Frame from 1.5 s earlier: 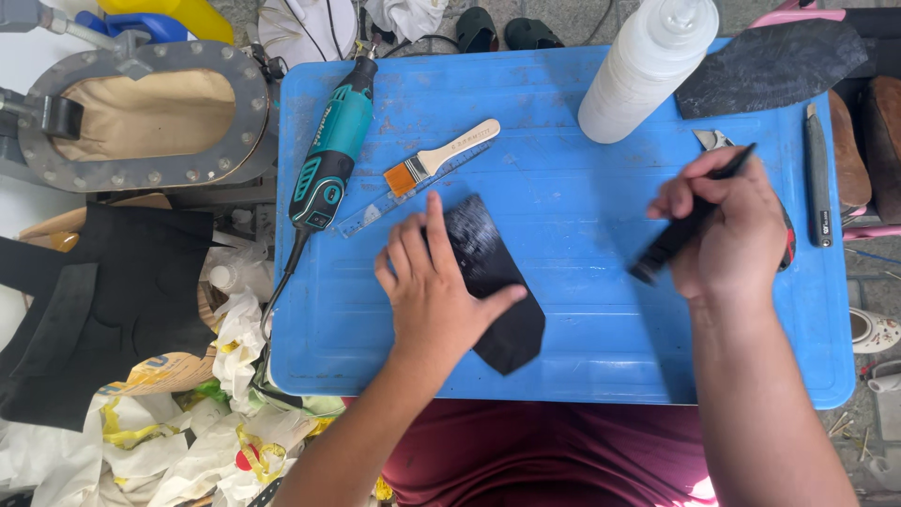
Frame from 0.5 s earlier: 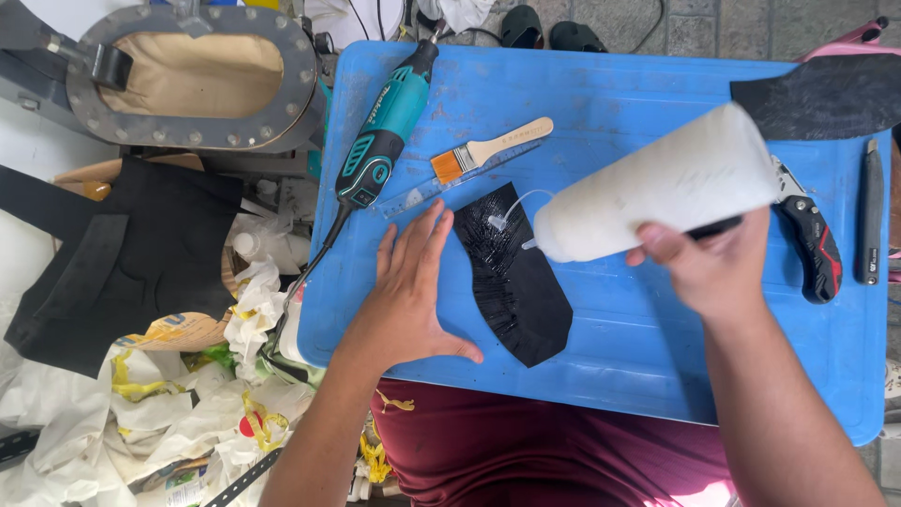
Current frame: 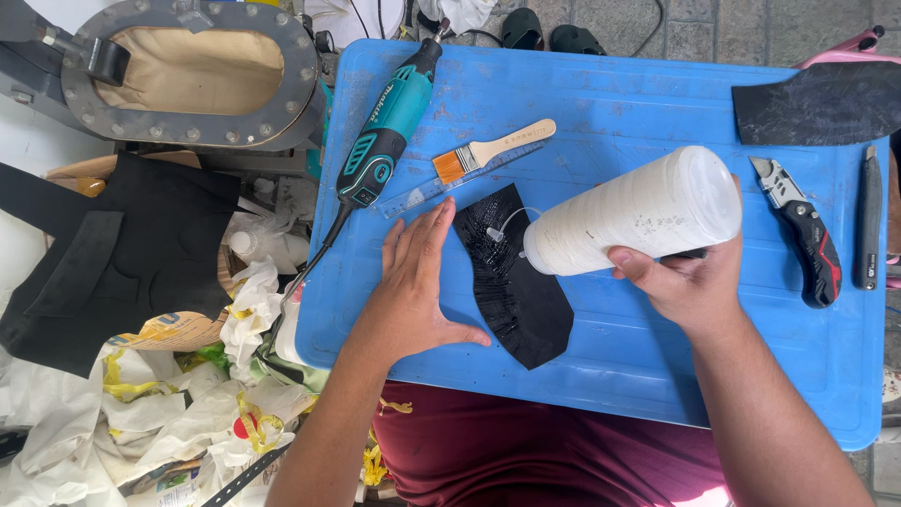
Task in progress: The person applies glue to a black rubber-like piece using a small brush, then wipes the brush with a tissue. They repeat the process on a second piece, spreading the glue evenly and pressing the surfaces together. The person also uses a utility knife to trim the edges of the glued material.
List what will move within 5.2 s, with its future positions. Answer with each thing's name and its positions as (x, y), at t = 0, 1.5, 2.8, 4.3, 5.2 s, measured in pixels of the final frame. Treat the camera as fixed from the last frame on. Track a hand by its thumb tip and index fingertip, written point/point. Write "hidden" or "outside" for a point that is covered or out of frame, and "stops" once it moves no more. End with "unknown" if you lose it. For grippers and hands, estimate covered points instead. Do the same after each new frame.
black rubber sole piece: (514, 277) (514, 277) (514, 277) (550, 287) (552, 283)
small black glue brush: (690, 253) (700, 293) (672, 276) (648, 258) (622, 222)
white squeeze glue bottle: (633, 214) (641, 256) (658, 222) (741, 106) (741, 106)
left hand: (490, 352)/(444, 203) (488, 351)/(445, 208) (486, 354)/(452, 209) (541, 373)/(513, 224) (547, 367)/(509, 215)
right hand: (612, 254)/(667, 183) (626, 291)/(675, 222) (690, 222)/(662, 215) (625, 268)/(626, 247) (610, 222)/(612, 224)

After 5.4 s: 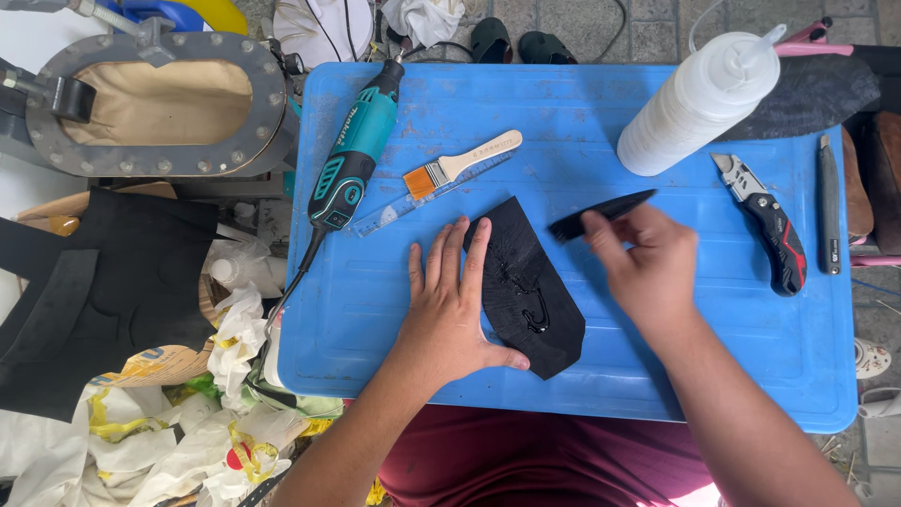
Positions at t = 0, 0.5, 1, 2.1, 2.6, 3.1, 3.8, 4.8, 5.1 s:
black rubber sole piece: (527, 289) (526, 290) (528, 287) (537, 288) (535, 294) (535, 299) (534, 305) (525, 305) (523, 300)
small black glue brush: (600, 215) (549, 261) (595, 219) (623, 217) (585, 289) (639, 240) (630, 277) (623, 289) (659, 257)
left hand: (530, 369)/(479, 222) (527, 370)/(478, 222) (528, 368)/(477, 221) (576, 359)/(469, 256) (478, 327)/(519, 229) (482, 330)/(516, 230) (498, 352)/(484, 241) (522, 361)/(457, 277) (535, 388)/(457, 298)
right hand: (585, 225)/(590, 230) (544, 273)/(563, 278) (583, 221)/(583, 223) (611, 225)/(624, 238) (581, 296)/(601, 299) (622, 246)/(624, 245) (621, 277)/(628, 276) (609, 287)/(619, 286) (647, 258)/(653, 263)

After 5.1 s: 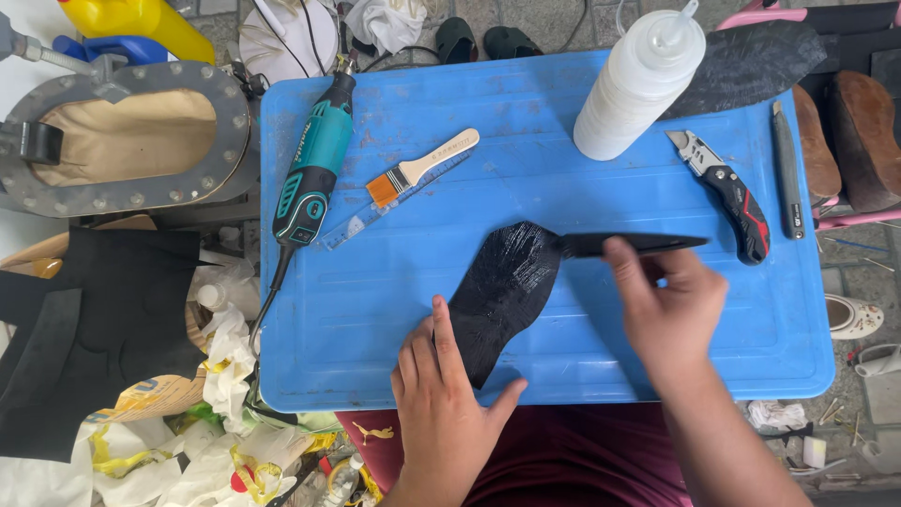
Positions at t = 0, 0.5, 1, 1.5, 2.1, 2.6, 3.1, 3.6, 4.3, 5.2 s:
black rubber sole piece: (498, 299) (527, 301) (540, 298) (567, 268) (574, 269) (575, 267) (580, 270) (560, 292) (562, 299) (551, 302)
small black glue brush: (629, 244) (602, 256) (590, 260) (612, 275) (643, 258) (605, 265) (642, 209) (602, 219) (650, 188) (710, 254)
left hand: (521, 384)/(433, 303) (577, 445)/(485, 333) (521, 411)/(484, 248) (543, 387)/(546, 215) (543, 371)/(576, 213) (539, 371)/(558, 203) (645, 374)/(535, 262) (495, 367)/(472, 246) (479, 343)/(468, 235) (490, 358)/(463, 249)
right hand: (617, 245)/(625, 250) (592, 261)/(596, 257) (585, 271)/(601, 283) (606, 279)/(617, 284) (627, 266)/(634, 267) (594, 282)/(593, 263) (629, 220)/(630, 209) (595, 242)/(624, 233) (639, 204)/(658, 192) (724, 244)/(729, 238)

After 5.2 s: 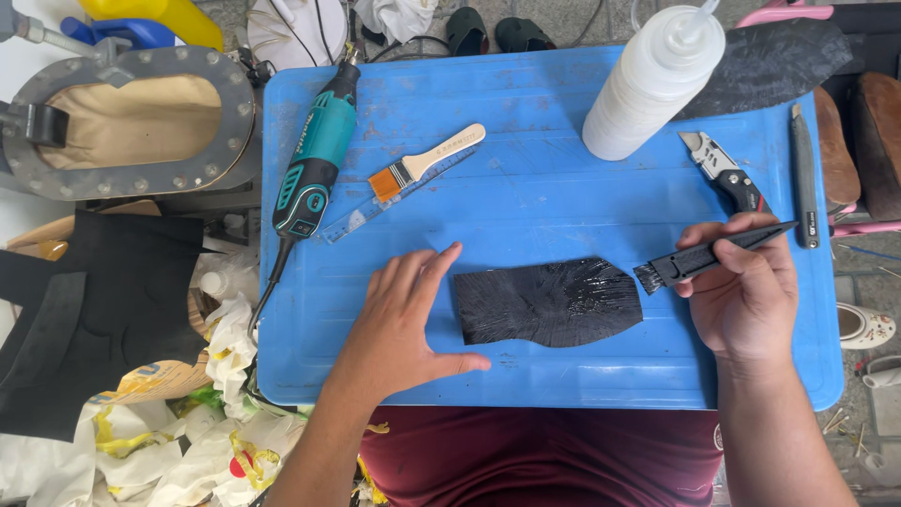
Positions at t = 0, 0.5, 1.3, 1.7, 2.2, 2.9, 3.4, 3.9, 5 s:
black rubber sole piece: (546, 303) (547, 303) (542, 305) (529, 306) (481, 283) (469, 90) (542, 106) stops
small black glue brush: (712, 255) (701, 267) (701, 255) (691, 251) (683, 256) (687, 257) (685, 265) (564, 308) (575, 284)
crumpled white tissue with yellow stains: (229, 352) (229, 352) (229, 352) (229, 352) (229, 352) (229, 352) (291, 301) (332, 267) (471, 291)
left hand: (483, 358)/(457, 247) (470, 282)/(489, 270) (470, 296)/(463, 241) (496, 361)/(499, 259) (464, 329)/(442, 230) (457, 143)/(398, 60) (294, 284)/(267, 241) (334, 292)/(307, 281) (529, 316)/(521, 289)
right hand: (726, 244)/(732, 239) (719, 248)/(705, 247) (723, 241)/(710, 245) (729, 242)/(708, 246) (716, 244)/(693, 249) (712, 254)/(703, 238) (729, 262)/(703, 252) (596, 323)/(598, 315) (572, 290)/(571, 274)

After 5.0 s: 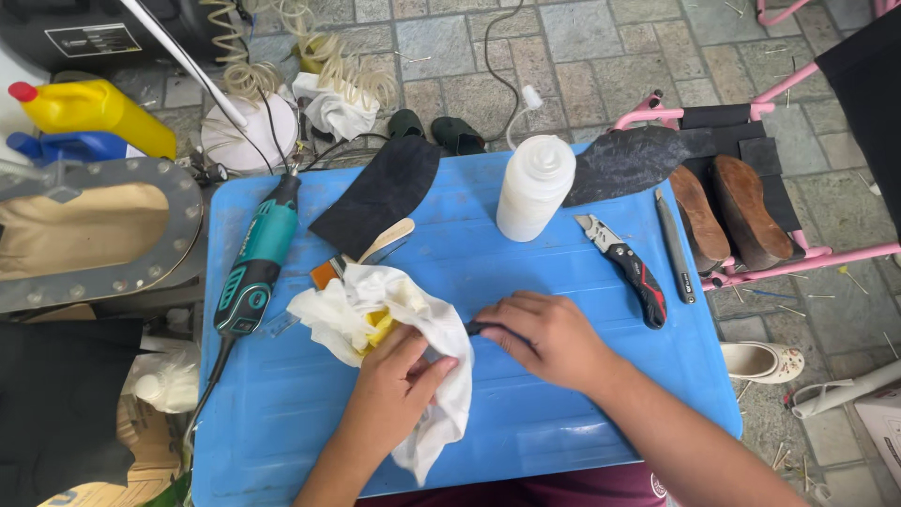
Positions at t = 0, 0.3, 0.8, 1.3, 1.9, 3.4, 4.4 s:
small black glue brush: (486, 330) (502, 325) (509, 346) (512, 321) (508, 344) (524, 315) (542, 301)
crumpled white tissue with yellow stains: (394, 345) (423, 331) (468, 378) (490, 366) (411, 417) (463, 329) (352, 393)
left hand: (453, 364)/(445, 339) (490, 350)/(462, 339) (482, 373)/(462, 377) (494, 341)/(466, 348) (423, 363)/(415, 373) (430, 262)/(424, 254) (288, 363)/(281, 342)
right hand: (483, 336)/(481, 321) (497, 338)/(498, 322) (494, 361)/(481, 359) (507, 327)/(509, 315) (511, 342)/(507, 333) (529, 308)/(514, 318) (556, 302)/(543, 311)

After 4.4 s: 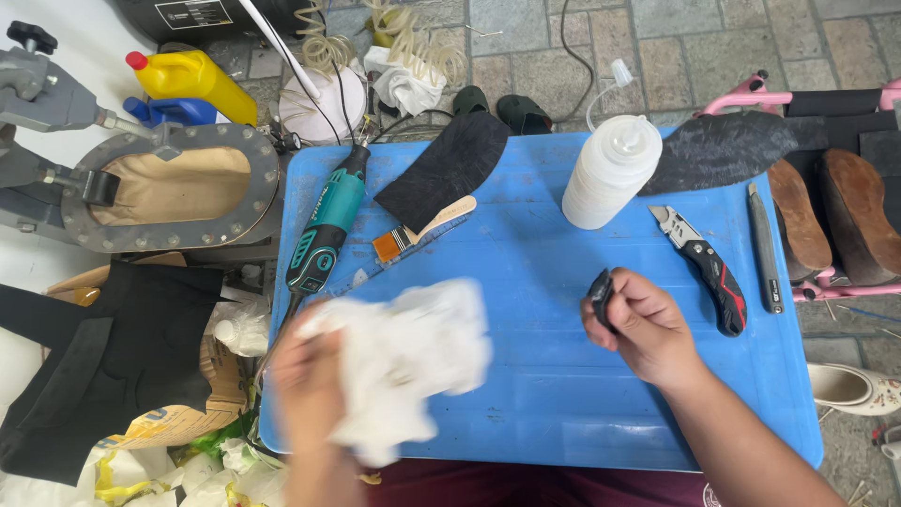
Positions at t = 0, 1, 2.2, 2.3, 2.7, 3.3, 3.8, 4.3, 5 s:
black rubber sole piece: (715, 151) (677, 160) (512, 315) (502, 306) (501, 299) (506, 289) (508, 306) (523, 303) (531, 327)
small black glue brush: (601, 299) (777, 165) (613, 296) (615, 288) (621, 289) (612, 295) (620, 271) (633, 269) (633, 269)
left hand: (341, 327)/(336, 306) (249, 334)/(240, 318) (535, 331)/(498, 263) (567, 353)/(517, 265) (575, 342)/(517, 252) (503, 262)/(509, 231) (532, 277)/(507, 214) (489, 231)/(475, 200) (489, 244)/(495, 232)
right hand: (617, 301)/(600, 308) (745, 148)/(748, 161) (589, 280)/(575, 269) (594, 277)/(575, 267) (605, 269)/(584, 264) (587, 285)/(575, 276) (604, 288)/(608, 243) (534, 304)/(523, 290) (554, 285)/(544, 299)

